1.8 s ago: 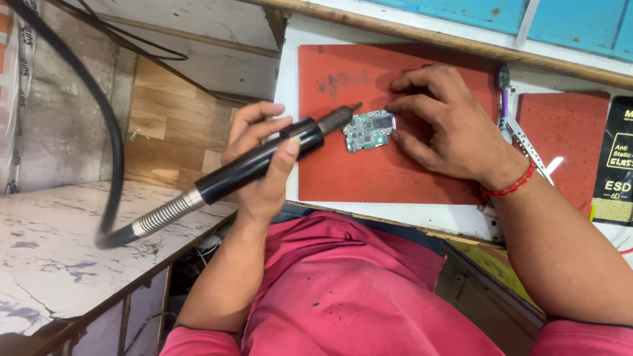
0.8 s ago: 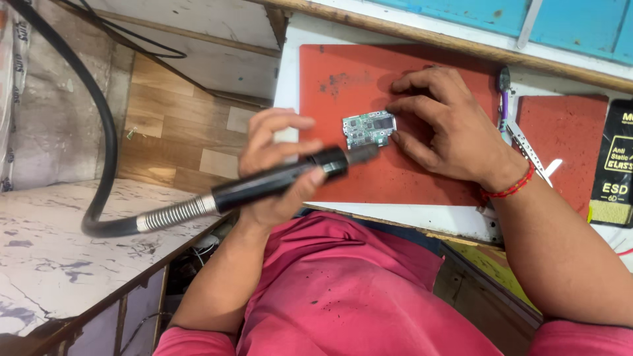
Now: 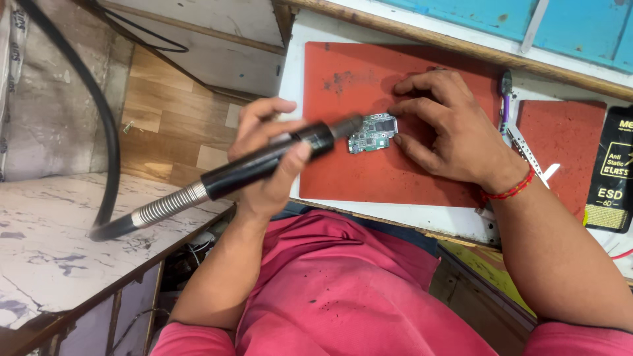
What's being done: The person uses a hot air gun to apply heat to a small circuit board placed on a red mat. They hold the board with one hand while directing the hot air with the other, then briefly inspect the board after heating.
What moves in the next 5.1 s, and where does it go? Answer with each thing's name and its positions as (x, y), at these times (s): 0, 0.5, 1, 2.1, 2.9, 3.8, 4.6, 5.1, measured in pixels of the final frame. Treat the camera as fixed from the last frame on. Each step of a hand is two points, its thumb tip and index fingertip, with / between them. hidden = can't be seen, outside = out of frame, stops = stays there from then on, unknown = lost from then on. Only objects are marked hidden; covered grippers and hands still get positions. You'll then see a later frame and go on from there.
black hot air gun: (267, 162) (280, 174) (284, 178) (263, 168) (277, 182) (281, 170) (275, 162) (270, 162)
small green circuit board: (373, 133) (371, 130) (370, 129) (382, 126) (387, 125) (372, 127) (372, 136) (375, 136)
left hand: (305, 150)/(303, 128) (326, 167)/(317, 139) (329, 171)/(319, 143) (299, 155)/(299, 133) (324, 166)/(316, 139) (329, 166)/(320, 135) (317, 150)/(309, 126) (314, 147)/(307, 126)
right hand: (401, 139)/(393, 110) (402, 139)/(394, 109) (403, 138)/(394, 108) (408, 137)/(402, 98) (412, 145)/(401, 102) (403, 136)/(392, 107) (403, 139)/(393, 107) (404, 140)/(398, 109)

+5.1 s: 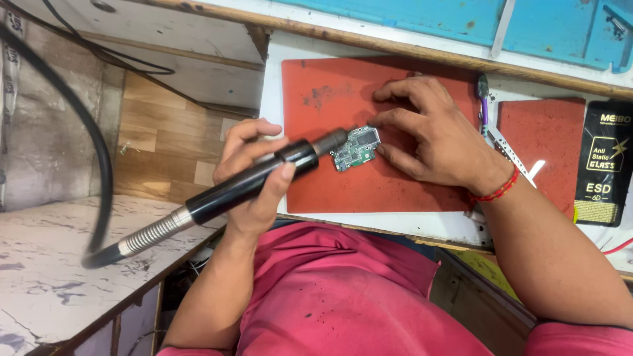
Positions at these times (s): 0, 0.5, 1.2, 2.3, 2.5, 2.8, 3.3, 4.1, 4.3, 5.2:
black hot air gun: (251, 183) (262, 186) (251, 192) (246, 184) (260, 190) (253, 183) (251, 187) (264, 168) (263, 173) (265, 180)
small green circuit board: (355, 148) (355, 147) (356, 141) (352, 149) (359, 150) (367, 151) (367, 151) (368, 152) (367, 147) (365, 153)
left hand: (292, 165)/(286, 145) (305, 175)/(296, 147) (292, 181)/(285, 154) (286, 162)/(278, 139) (303, 175)/(294, 149) (290, 160)/(288, 140) (290, 164)/(290, 143) (276, 156)/(280, 141) (280, 163)/(288, 148) (283, 169)/(289, 155)
right hand: (384, 150)/(375, 122) (385, 149)/(378, 121) (384, 146)/(379, 119) (383, 152)/(374, 126) (390, 155)/(382, 123) (398, 159)/(391, 127) (396, 156)/(389, 129) (396, 157)/(393, 125) (394, 159)/(390, 128) (395, 160)/(389, 131)

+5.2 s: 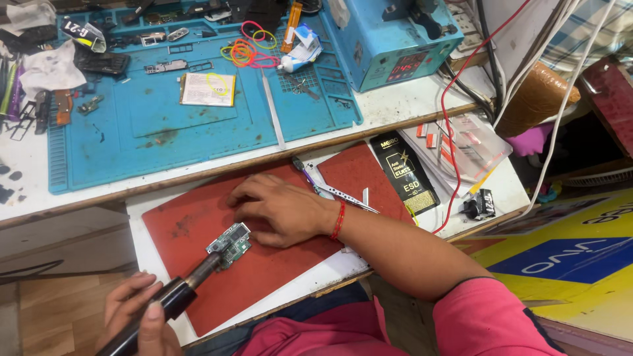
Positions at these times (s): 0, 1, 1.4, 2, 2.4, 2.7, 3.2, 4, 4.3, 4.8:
black hot air gun: (146, 320) (125, 334) (131, 339) (131, 332) (129, 339) (126, 343) (129, 338) (141, 345) (120, 348) (126, 346)
small green circuit board: (229, 245) (237, 239) (236, 238) (235, 241) (235, 237) (232, 231) stops
left hand: (159, 301)/(164, 285) (162, 302)/(161, 278) (154, 305)/(156, 284) (166, 303)/(157, 280) (169, 307)/(161, 289) (161, 309)/(153, 289) (163, 305)/(151, 285) (158, 308)/(152, 293) (156, 313)/(149, 298) (158, 307)/(147, 289)
right hand: (256, 236)/(239, 219) (254, 236)/(237, 218) (252, 234)/(233, 217) (251, 236)/(232, 220) (248, 234)/(229, 218) (245, 229)/(227, 213) (244, 231)/(227, 215) (244, 230)/(226, 216) (244, 231)/(228, 215) (245, 225)/(227, 212)

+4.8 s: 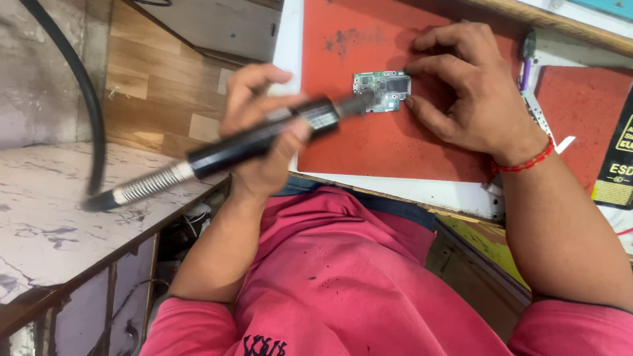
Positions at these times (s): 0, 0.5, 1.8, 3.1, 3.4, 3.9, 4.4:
black hot air gun: (262, 138) (294, 149) outside hidden hidden hidden hidden
purple and white toothbrush: (525, 76) (525, 76) (525, 76) (518, 72) (479, 74) (417, 93) (414, 90)
left hand: (308, 123)/(302, 96) (339, 147)/(325, 113) outside (381, 120)/(369, 78) (378, 115)/(367, 75) (378, 118)/(365, 73) (379, 110)/(364, 74)
right hand: (418, 98)/(416, 69) (395, 148)/(413, 57) (404, 141)/(405, 94) (512, 86)/(523, 79) (476, 86)/(481, 71) (428, 146)/(419, 92) (430, 125)/(414, 70)

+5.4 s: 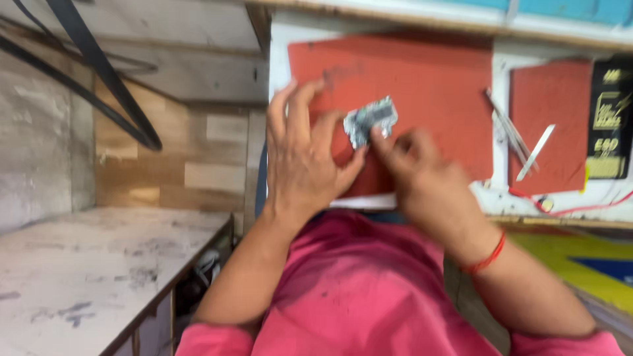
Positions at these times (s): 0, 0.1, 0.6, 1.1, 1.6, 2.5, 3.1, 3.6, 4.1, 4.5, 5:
small green circuit board: (370, 122) (366, 128) (369, 126) (366, 126) (366, 127) (366, 134) (371, 127) (377, 137) (375, 141) (372, 133) (372, 135)
purple and white toothbrush: (388, 114) (388, 113) (356, 131) (354, 140) (376, 127) (386, 122) (372, 128) (389, 126) (393, 129) (397, 116) (387, 142)
left hand: (359, 150)/(339, 119) (357, 153)/(338, 123) (358, 157)/(337, 119) (355, 156)/(337, 126) (356, 151)/(336, 125) (358, 157)/(337, 128) (357, 154)/(339, 119) (368, 163)/(344, 131) (366, 161)/(346, 131) (366, 156)/(343, 131) (362, 156)/(342, 130)
right hand: (405, 167)/(377, 122) (410, 160)/(382, 114) (401, 169)/(369, 130) (403, 171)/(369, 131) (411, 159)/(384, 123) (409, 165)/(388, 124) (416, 168)/(388, 128) (416, 181)/(386, 139) (415, 168)/(392, 123) (422, 165)/(391, 126) (423, 166)/(392, 126)

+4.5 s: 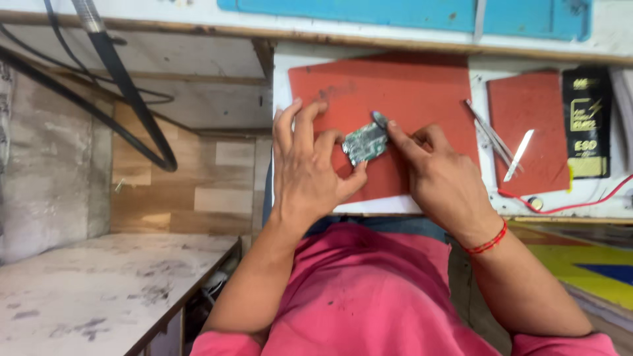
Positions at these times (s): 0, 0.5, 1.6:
purple and white toothbrush: (387, 128) (380, 151) (398, 119)
right hand: (413, 171)/(383, 137) (415, 172)/(383, 137) (415, 155)/(401, 126)

